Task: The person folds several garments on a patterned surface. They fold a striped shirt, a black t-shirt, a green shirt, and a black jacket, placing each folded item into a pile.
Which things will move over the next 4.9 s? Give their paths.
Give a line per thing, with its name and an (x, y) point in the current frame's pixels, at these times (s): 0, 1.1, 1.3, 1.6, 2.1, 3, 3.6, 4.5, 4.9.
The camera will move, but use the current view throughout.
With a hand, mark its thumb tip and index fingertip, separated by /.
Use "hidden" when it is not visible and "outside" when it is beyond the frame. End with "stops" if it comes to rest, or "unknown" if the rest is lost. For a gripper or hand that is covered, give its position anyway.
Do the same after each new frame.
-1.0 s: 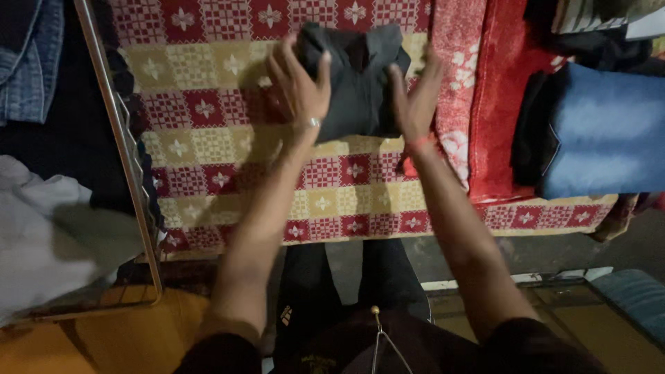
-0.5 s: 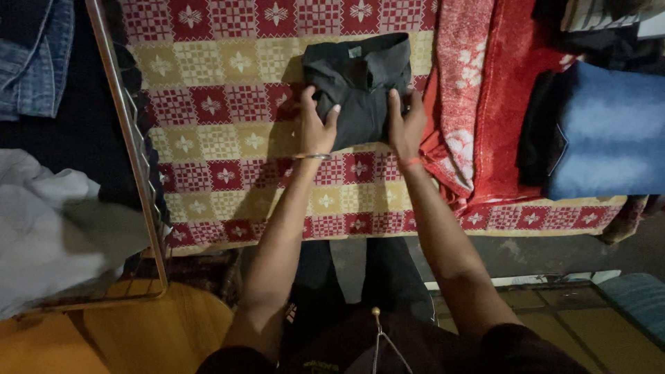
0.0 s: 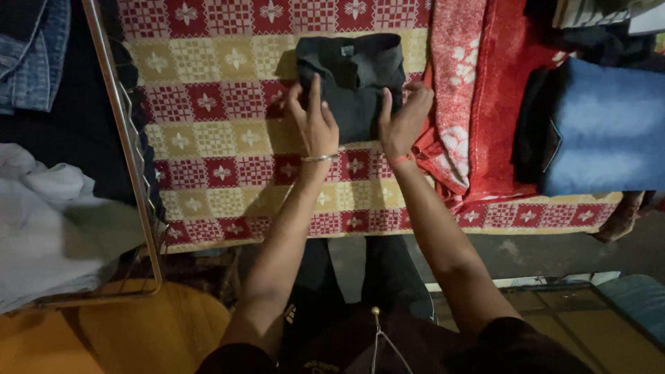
folded black collared shirt: (351, 88) (523, 66) outside outside outside stops
white garment: (57, 224) (57, 224) (57, 224) (57, 224) (57, 224) (57, 224) outside (325, 270) (310, 99)
left hand: (324, 106)/(317, 77) (484, 55)/outside outside outside (650, 15)/outside (93, 215)/(7, 189) outside outside (238, 159)/(242, 136)
right hand: (383, 93)/(406, 82) (546, 100)/(562, 77) outside (663, 8)/(643, 31) (619, 40)/outside (45, 264)/(66, 230) (138, 245)/(150, 226) (495, 142)/(446, 58) (398, 193)/(393, 192)

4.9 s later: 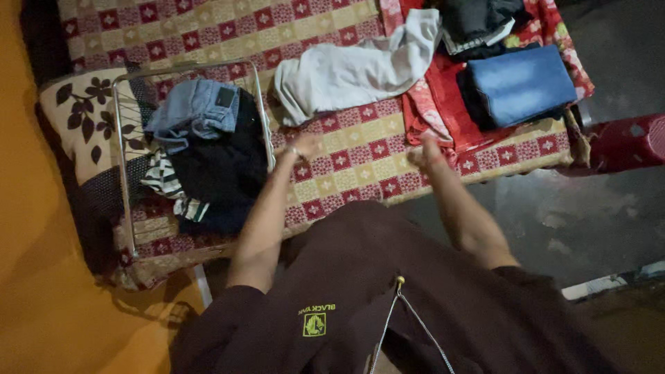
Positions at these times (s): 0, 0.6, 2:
white garment: (355, 73) (355, 73) (405, 78)
left hand: (323, 140)/(323, 131) (301, 138)/(301, 146) (389, 168)/(386, 161)
right hand: (415, 133)/(414, 139) (420, 161)/(413, 165) (395, 137)/(394, 125)

